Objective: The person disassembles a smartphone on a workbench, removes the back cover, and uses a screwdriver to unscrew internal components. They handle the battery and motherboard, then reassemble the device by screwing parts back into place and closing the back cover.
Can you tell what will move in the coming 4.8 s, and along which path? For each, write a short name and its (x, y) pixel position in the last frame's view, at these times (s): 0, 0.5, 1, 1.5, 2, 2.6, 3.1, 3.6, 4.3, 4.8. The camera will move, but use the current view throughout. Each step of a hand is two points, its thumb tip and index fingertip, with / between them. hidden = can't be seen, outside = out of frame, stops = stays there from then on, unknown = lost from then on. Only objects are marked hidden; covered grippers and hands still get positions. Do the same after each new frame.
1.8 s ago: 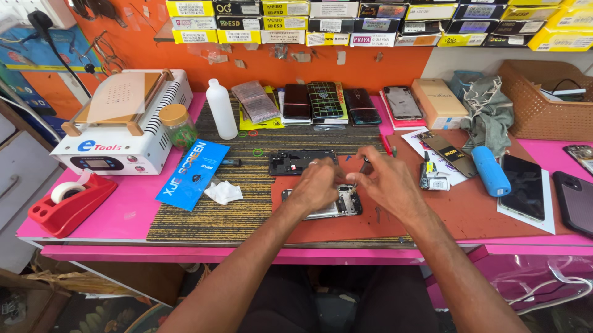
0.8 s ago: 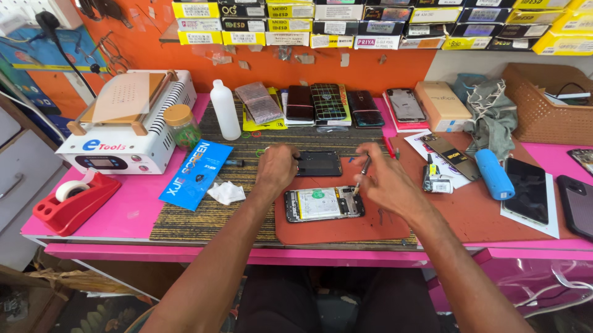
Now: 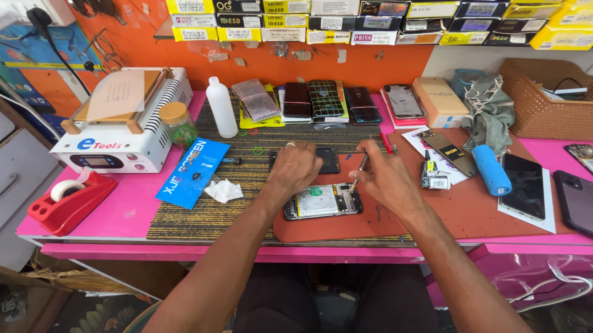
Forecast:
silver precision screwdriver: (359, 170) (362, 171) (367, 162) (365, 163) (364, 165) (362, 166) (361, 164) (361, 165) (361, 165) (367, 158)
left hand: (317, 159)/(309, 157) (338, 178)/(335, 176) (346, 186)/(340, 183) (340, 187)/(345, 183) (334, 191)/(350, 183) (327, 174)/(338, 166) (303, 161)/(305, 157) (297, 162)/(298, 161) (312, 154)/(302, 152) (340, 171)/(336, 172)
right hand: (354, 174)/(361, 149) (359, 173)/(359, 146) (360, 163)/(374, 137) (364, 166)/(368, 138) (367, 169)/(362, 144) (355, 165)/(366, 143) (354, 167)/(365, 141) (359, 166)/(358, 138) (359, 164)/(360, 142) (363, 154)/(373, 132)

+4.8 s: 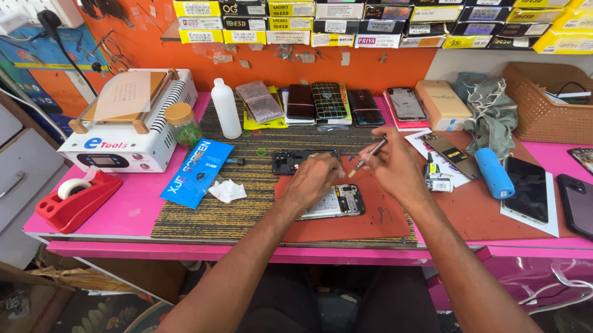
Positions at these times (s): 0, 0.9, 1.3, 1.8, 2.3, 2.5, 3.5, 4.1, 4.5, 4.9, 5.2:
silver precision screwdriver: (368, 158) (360, 159) (348, 166) (348, 168) (347, 168) (347, 169) (343, 169) (347, 169) (346, 168) (355, 157) (355, 162)
left hand: (341, 172)/(337, 172) (344, 184)/(336, 181) (320, 188)/(336, 186) (321, 185)/(335, 185) (320, 186)/(336, 185) (322, 185)/(335, 184) (296, 161)/(300, 157) (308, 159)/(305, 155) (320, 155)/(312, 155) (330, 184)/(329, 182) (333, 187)/(328, 187)
right hand: (364, 154)/(374, 133) (357, 153)/(365, 133) (347, 167)/(343, 143) (348, 170)/(345, 146) (349, 172)/(344, 149) (344, 173)/(345, 147) (349, 172)/(333, 135) (351, 172)/(342, 139) (341, 166)/(344, 140) (354, 154)/(362, 128) (355, 161)/(360, 133)

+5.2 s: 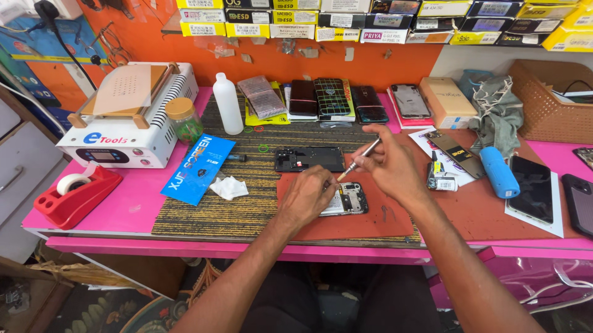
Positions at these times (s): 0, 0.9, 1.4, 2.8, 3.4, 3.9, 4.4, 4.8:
silver precision screwdriver: (359, 160) (370, 165) (368, 176) (364, 175) (366, 173) (366, 175) stops
left hand: (336, 185)/(331, 184) (347, 194)/(345, 192) (349, 200)/(354, 198) (291, 156)/(297, 155) (306, 157)/(306, 154) (315, 160)/(307, 152) (320, 167)/(318, 165) (350, 212)/(346, 208)
right hand: (359, 158)/(365, 131) (361, 173)/(380, 137) (371, 182)/(374, 145) (354, 185)/(363, 148) (352, 186)/(369, 147) (358, 180)/(367, 146) (357, 185)/(371, 150) (363, 184)/(369, 150)

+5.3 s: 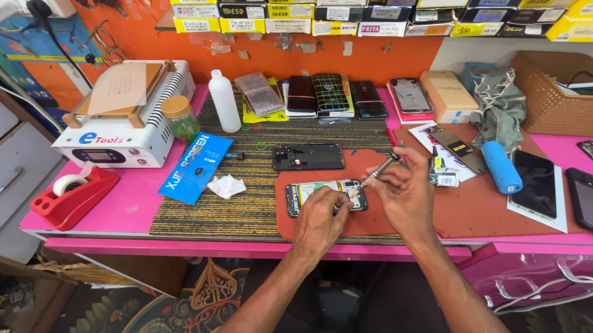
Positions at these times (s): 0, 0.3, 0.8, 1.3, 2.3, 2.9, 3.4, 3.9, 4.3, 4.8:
silver precision screwdriver: (375, 173) (375, 175) (363, 184) (362, 189) (362, 188) (356, 179) stops
left hand: (350, 205)/(345, 201) (350, 207)/(346, 203) (340, 208)/(344, 204) (332, 213)/(345, 207) (331, 206)/(344, 203) (307, 170)/(316, 166) (303, 155)/(304, 151) (308, 146)/(305, 148) (309, 149)/(307, 148) (310, 147)/(310, 146)
right hand: (369, 180)/(396, 150) (370, 184)/(392, 151) (361, 191)/(375, 154) (360, 197)/(372, 164) (354, 202)/(372, 169) (350, 190)/(359, 155) (351, 188)/(359, 157) (347, 189)/(359, 158) (352, 189)/(355, 154) (350, 189)/(361, 154)

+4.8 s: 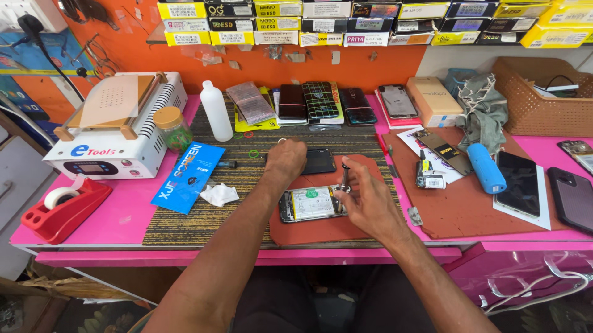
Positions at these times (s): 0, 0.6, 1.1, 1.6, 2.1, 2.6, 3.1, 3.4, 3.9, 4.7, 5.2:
silver precision screwdriver: (344, 183) (370, 172) (377, 159) (373, 164) (366, 164) (351, 153) (346, 162) (352, 164) (360, 172) (366, 181) (364, 187)
left hand: (299, 154)/(299, 153) (305, 156)/(297, 153) (345, 179)/(343, 177) (349, 189)/(343, 187) (347, 187)/(341, 186) (335, 180)/(329, 180) (316, 191)/(334, 182) (323, 189)/(340, 183) (331, 198)/(348, 195) (343, 204)/(351, 205) (332, 209)/(348, 210)
right hand: (337, 193)/(346, 158) (364, 175)/(389, 145) (373, 161)/(402, 135) (368, 166)/(395, 136) (359, 168)/(384, 136) (344, 160)/(367, 124) (343, 166)/(356, 135) (351, 167)/(363, 135) (359, 178)/(369, 146) (363, 188)/(374, 156) (360, 193)/(371, 161)

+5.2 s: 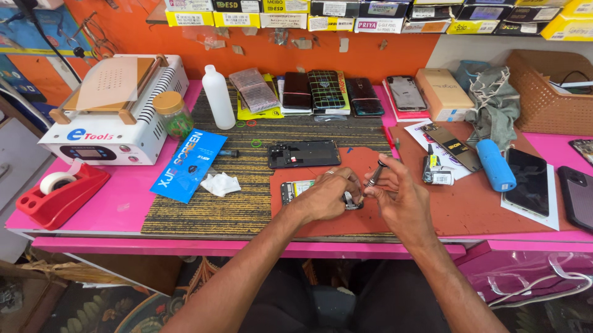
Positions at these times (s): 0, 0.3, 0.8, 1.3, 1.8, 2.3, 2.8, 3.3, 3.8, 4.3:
silver precision screwdriver: (372, 181) (372, 183) (372, 186) (361, 179) (365, 180) (364, 179) (368, 180) (375, 173) (393, 176) (391, 178)
left hand: (338, 202)/(354, 204) (336, 204)/(353, 204) (332, 203)/(353, 203) (291, 170)/(297, 164) (288, 169)/(294, 164) (269, 162)/(283, 157) (268, 162)/(281, 158) (270, 163)/(282, 159) (324, 219)/(312, 178) (323, 219)/(313, 171)
right hand: (368, 187)/(382, 154) (371, 189)/(382, 159) (370, 192)/(380, 163) (358, 186)/(367, 151) (360, 183)/(373, 150) (359, 185)/(370, 150) (357, 185)/(382, 151) (371, 176)/(395, 142) (393, 174)/(418, 157) (392, 175)/(416, 159)

